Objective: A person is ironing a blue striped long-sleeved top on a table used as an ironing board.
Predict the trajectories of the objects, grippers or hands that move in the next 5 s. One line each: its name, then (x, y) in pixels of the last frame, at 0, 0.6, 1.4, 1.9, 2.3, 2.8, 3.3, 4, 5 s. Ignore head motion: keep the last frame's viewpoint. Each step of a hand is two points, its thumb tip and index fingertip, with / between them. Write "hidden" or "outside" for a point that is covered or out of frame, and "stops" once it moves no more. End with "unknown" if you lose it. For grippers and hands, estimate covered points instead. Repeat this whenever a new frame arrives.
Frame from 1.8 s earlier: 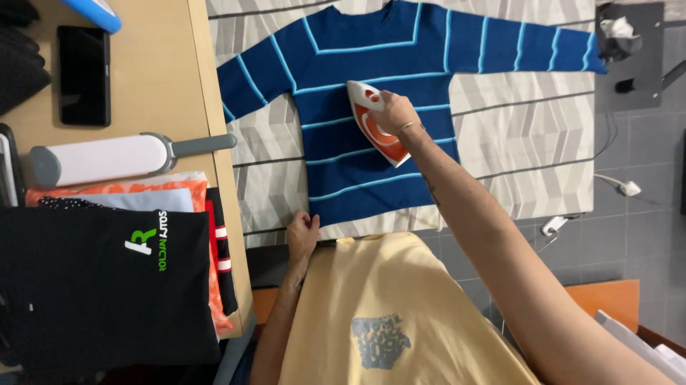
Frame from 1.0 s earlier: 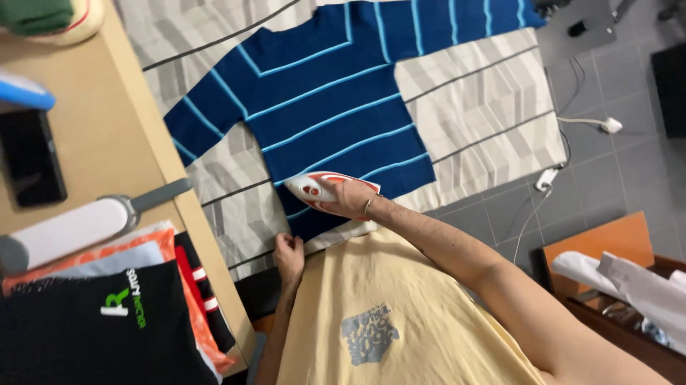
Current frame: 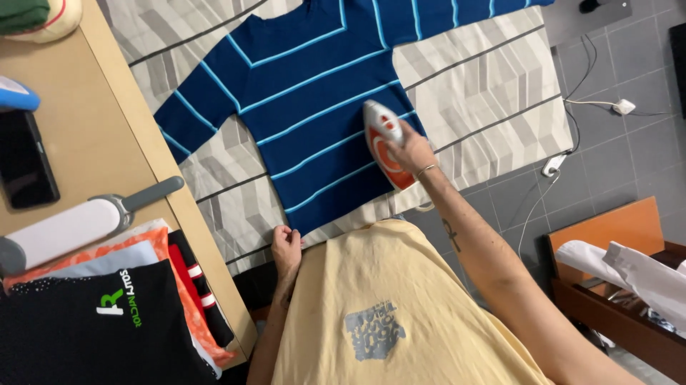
white and orange steam iron: (388, 144) (328, 209) (397, 129) (386, 125) (379, 103) (362, 84) (342, 66) (392, 106) (386, 156)
left hand: (295, 231)/(290, 232) (289, 228)/(287, 228) (295, 233)/(288, 234) (320, 198)/(316, 201) (321, 195)/(318, 205) (323, 194)/(319, 206) (323, 188)/(320, 205) (322, 193)/(319, 205) (321, 194)/(319, 204)
right hand: (384, 145)/(393, 122) (322, 226)/(310, 201) (393, 124)/(405, 106) (378, 120)/(388, 100) (374, 97)/(386, 87) (352, 79)/(364, 60) (333, 58)/(346, 46) (387, 97)/(402, 90) (389, 165)/(386, 136)

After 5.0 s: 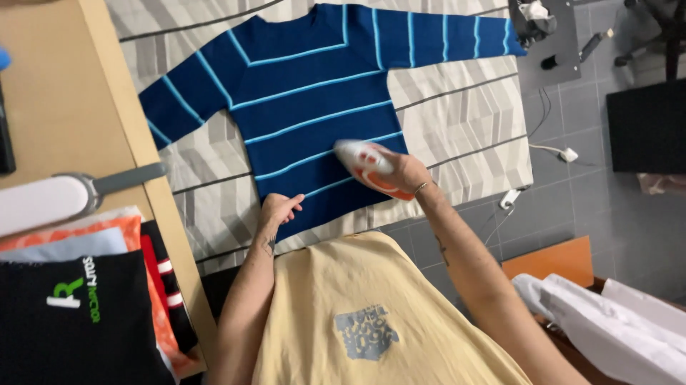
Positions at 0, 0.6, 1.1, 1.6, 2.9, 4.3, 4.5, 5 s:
white and orange steam iron: (374, 169) (332, 185) (307, 200) (333, 218) (269, 89) (278, 131) (286, 151) (281, 146)
left hand: (303, 199)/(300, 210) (297, 224)/(300, 229) (291, 247)/(296, 249) (277, 208)/(285, 214) (271, 167)/(285, 192) (275, 171)/(287, 194) (283, 182)/(289, 201) (279, 216)/(278, 228)
right hand: (377, 178)/(377, 150) (327, 196)/(326, 168) (301, 214)/(296, 187) (338, 231)/(328, 198) (260, 86)/(275, 70) (276, 141)/(268, 108) (283, 159)/(280, 133) (278, 155)/(270, 125)

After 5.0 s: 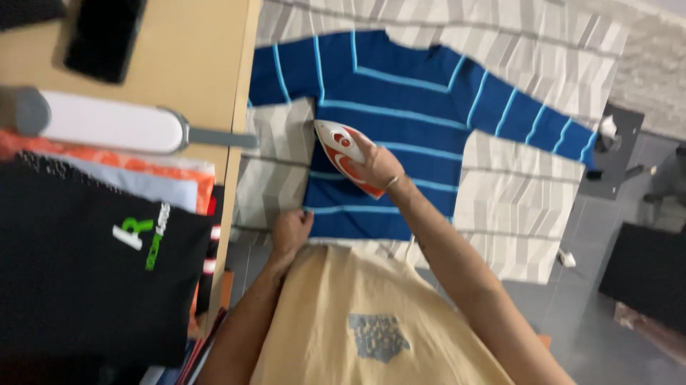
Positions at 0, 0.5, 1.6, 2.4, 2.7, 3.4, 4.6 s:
white and orange steam iron: (350, 156) (347, 225) (419, 207) (432, 205) (434, 174) (461, 103) (438, 204)
left hand: (312, 214)/(305, 224) (303, 253)/(299, 250) (327, 229)/(322, 219) (352, 213)/(337, 220) (352, 212)/(337, 220) (360, 211)/(344, 226) (341, 225)/(333, 234)
right hand: (344, 163)/(349, 132) (342, 244)/(337, 212) (416, 207)/(438, 199) (429, 202)/(443, 189) (433, 168)/(447, 157) (465, 91)/(474, 91) (435, 205)/(448, 196)

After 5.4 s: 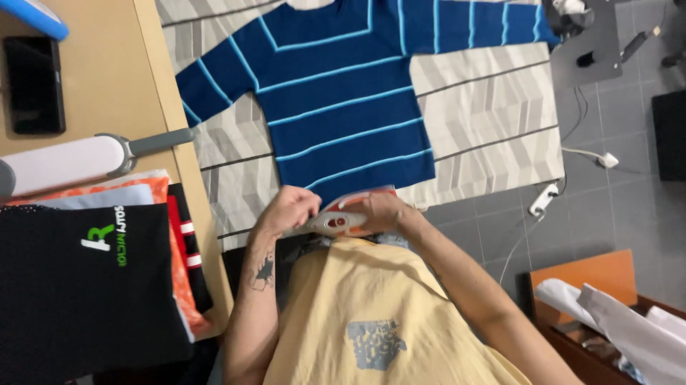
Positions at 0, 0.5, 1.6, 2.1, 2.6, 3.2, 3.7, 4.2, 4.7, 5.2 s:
white and orange steam iron: (348, 217) (490, 245) (551, 25) (427, 9) outside outside (460, 6) (514, 3) outside (498, 1)
left hand: (316, 202)/(316, 212) (383, 204)/(382, 201) (411, 64)/(413, 44) (414, 58)/(415, 48) (415, 55)/(409, 54) (415, 51)/(409, 55) (416, 53)/(410, 54) (415, 48)/(416, 40) stops
right hand: (346, 231)/(334, 204) (484, 256)/(482, 231) (558, 34)/(569, 6) (428, 17)/(427, 0) (414, 1)/outside (410, 1)/outside (466, 13)/outside (521, 12)/outside outside (506, 10)/outside

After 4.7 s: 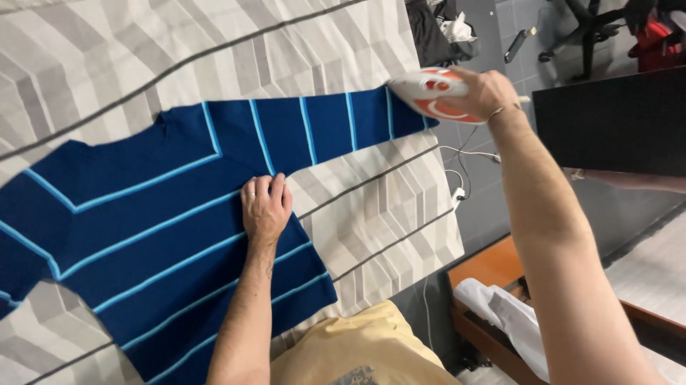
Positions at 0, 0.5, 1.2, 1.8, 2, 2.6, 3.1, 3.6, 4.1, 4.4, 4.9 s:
white and orange steam iron: (439, 93) (374, 118) (317, 116) (366, 130) (385, 120) (467, 132) (471, 310) (459, 329) (448, 348) (449, 361) outside
left hand: (285, 182)/(283, 175) (283, 185)/(283, 175) (280, 185)/(281, 175) (280, 185)/(280, 174) (279, 185)/(280, 175) (280, 185)/(279, 177) (275, 245)/(264, 222) (302, 328)/(302, 304) (297, 368)/(294, 348) (244, 370)/(238, 354) (181, 363)/(180, 376)
right hand: (437, 102)/(451, 71) (384, 131)/(381, 96) (316, 129)/(321, 89) (374, 143)/(376, 104) (395, 130)/(400, 94) (470, 134)/(500, 118) (480, 287)/(495, 305) unknown

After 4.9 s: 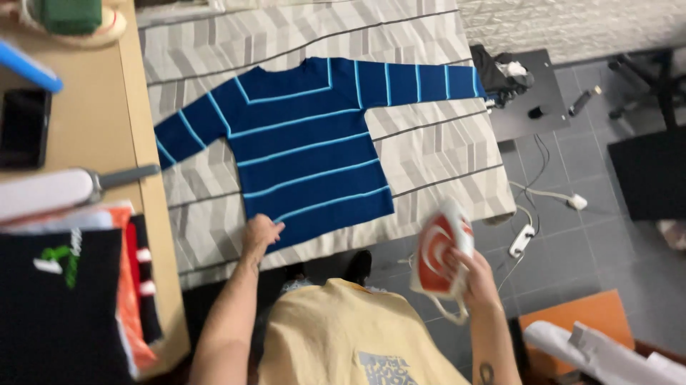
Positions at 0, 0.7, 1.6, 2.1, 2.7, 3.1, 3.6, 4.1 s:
white and orange steam iron: (445, 251) (330, 156) (352, 144) (355, 152) (360, 173) (360, 185) (324, 190) (285, 203)
left hand: (282, 222)/(278, 235) (280, 225)/(276, 239) (281, 225)/(275, 240) (282, 223)/(275, 239) (282, 224)/(277, 238) (277, 224)/(275, 237) (273, 228)/(276, 240) (254, 234)/(255, 239)
right hand: (453, 252)/(455, 249) (326, 153)/(330, 157) (343, 141)/(350, 145) (348, 146)/(352, 151) (356, 173)/(359, 175) (357, 191)/(361, 189) (323, 199)/(329, 196) (286, 210)/(291, 201)

